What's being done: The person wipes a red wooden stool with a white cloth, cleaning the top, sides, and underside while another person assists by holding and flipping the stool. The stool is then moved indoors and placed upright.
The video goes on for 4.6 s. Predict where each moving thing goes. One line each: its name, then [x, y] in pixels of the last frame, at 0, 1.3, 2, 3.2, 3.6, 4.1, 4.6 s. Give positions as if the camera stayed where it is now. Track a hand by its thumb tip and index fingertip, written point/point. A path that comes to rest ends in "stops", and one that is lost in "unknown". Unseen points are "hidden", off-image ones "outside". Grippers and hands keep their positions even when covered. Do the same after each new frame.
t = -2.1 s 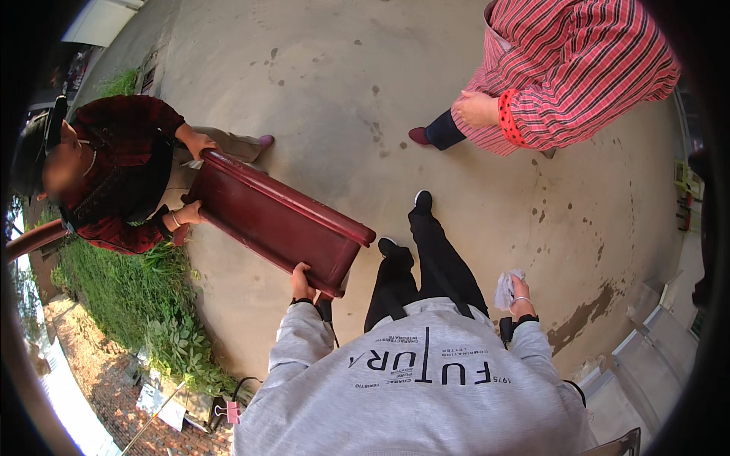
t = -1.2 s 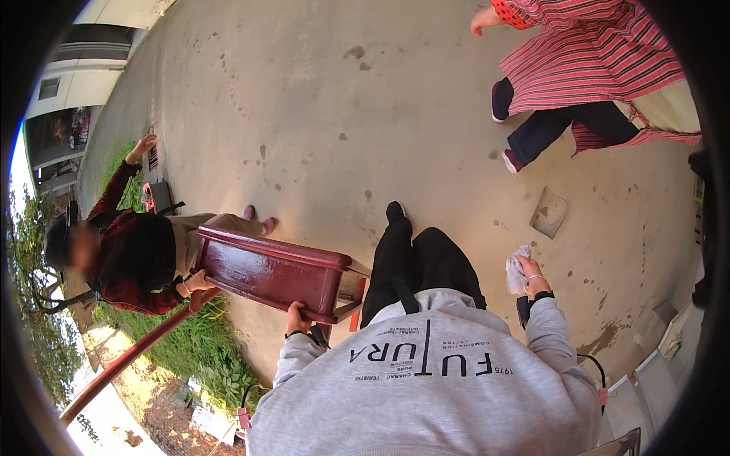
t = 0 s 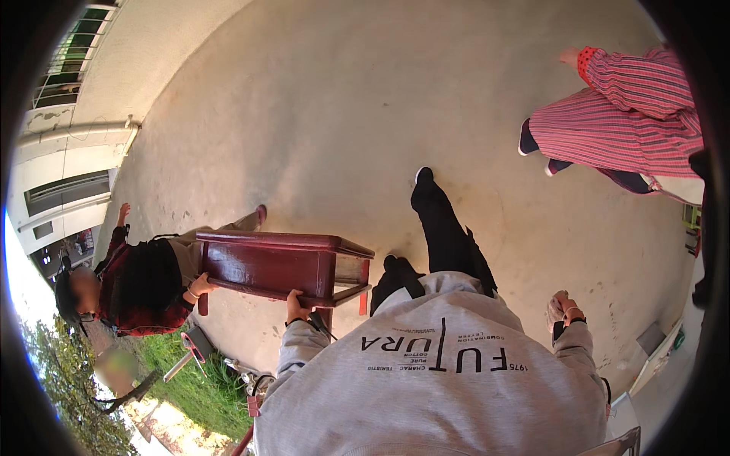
dark red wooden stool: [277, 268] [318, 2] outside outside outside outside outside
white cloth: [554, 309] outside outside outside outside outside hidden
left hand: [301, 291]/[302, 289] [344, 10]/[338, 15] outside outside outside outside outside
right hand: [555, 294]/[558, 298] outside outside outside outside outside unknown

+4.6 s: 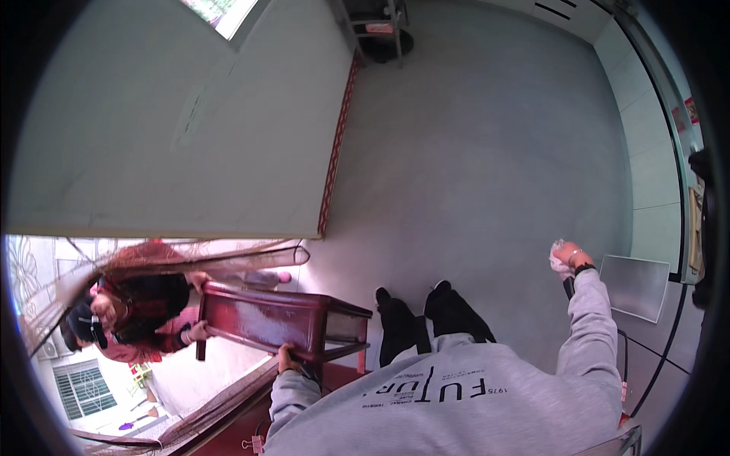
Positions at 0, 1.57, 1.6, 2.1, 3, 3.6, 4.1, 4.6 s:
dark red wooden stool: [271, 320] [239, 274] [237, 272] [207, 232] [200, 206] [207, 230] [216, 247] [204, 258]
white cloth: [559, 258] [314, 243] [309, 242] [330, 203] [290, 162] [277, 188] hidden hidden
left hand: [300, 349]/[289, 342] [259, 296]/[260, 296] [258, 293]/[258, 293] [232, 258]/[234, 257] [242, 215]/[244, 219] [252, 250]/[256, 253] [252, 270]/[260, 271] [244, 293]/[251, 294]
right hand: [553, 251]/[559, 250] [302, 225]/[304, 241] [297, 226]/[297, 243] [326, 189]/[321, 201] [284, 158]/[284, 167] [265, 186]/[268, 199] [286, 197]/[285, 213] [263, 210]/[265, 225]

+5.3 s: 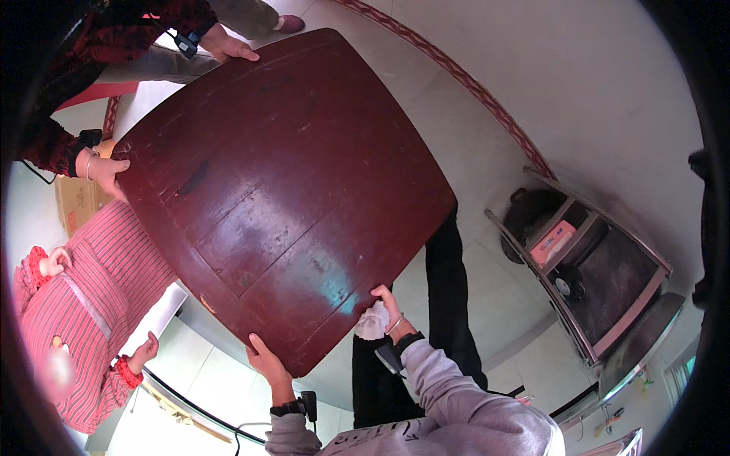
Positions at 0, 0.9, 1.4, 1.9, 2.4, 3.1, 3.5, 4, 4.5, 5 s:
dark red wooden stool: [285, 194] [356, 130] [357, 120] [355, 122] [350, 119] [476, 80] stops
white cloth: [372, 321] [426, 259] [415, 247] [481, 186] [485, 203] [479, 335] [482, 322] [331, 367] [264, 329] [203, 284]
left hand: [248, 335]/[253, 327] [315, 269]/[324, 270] [308, 252]/[315, 249] [311, 249]/[316, 248] [323, 240]/[320, 243] [307, 400]/[309, 398] [356, 406]/[360, 406] [312, 412]/[315, 408] [157, 449]/[150, 447] unknown
right hand: [374, 290]/[363, 293] [427, 232]/[417, 231] [411, 224]/[411, 227] [494, 139]/[479, 142] [486, 166]/[484, 177] [474, 321]/[473, 320] [469, 314]/[468, 310] [301, 359]/[308, 353] [308, 313]/[312, 303] [184, 265]/[191, 264]

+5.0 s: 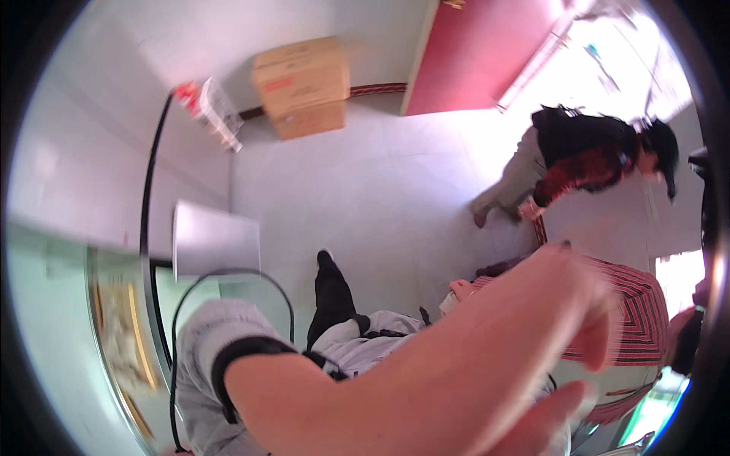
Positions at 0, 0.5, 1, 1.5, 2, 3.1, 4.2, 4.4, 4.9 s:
white cloth: [449, 303] [467, 256] [481, 208] [548, 93] [579, 65] [571, 39] [557, 34] [549, 27] [539, 69]
left hand: [553, 414]/[595, 379] [499, 51]/[513, 40] [437, 43]/[429, 32] [544, 35]/[543, 34] [537, 19]/[537, 23] [517, 5]/[512, 7] outside outside [510, 26]/[506, 28]
right hand: [451, 284]/[449, 288] [421, 315]/[422, 315] [492, 194]/[488, 203] [551, 87]/[547, 91] [575, 58]/[572, 60] [562, 29]/[559, 30] [553, 22]/[549, 24] [542, 12]/[538, 13] [523, 48]/[517, 50]

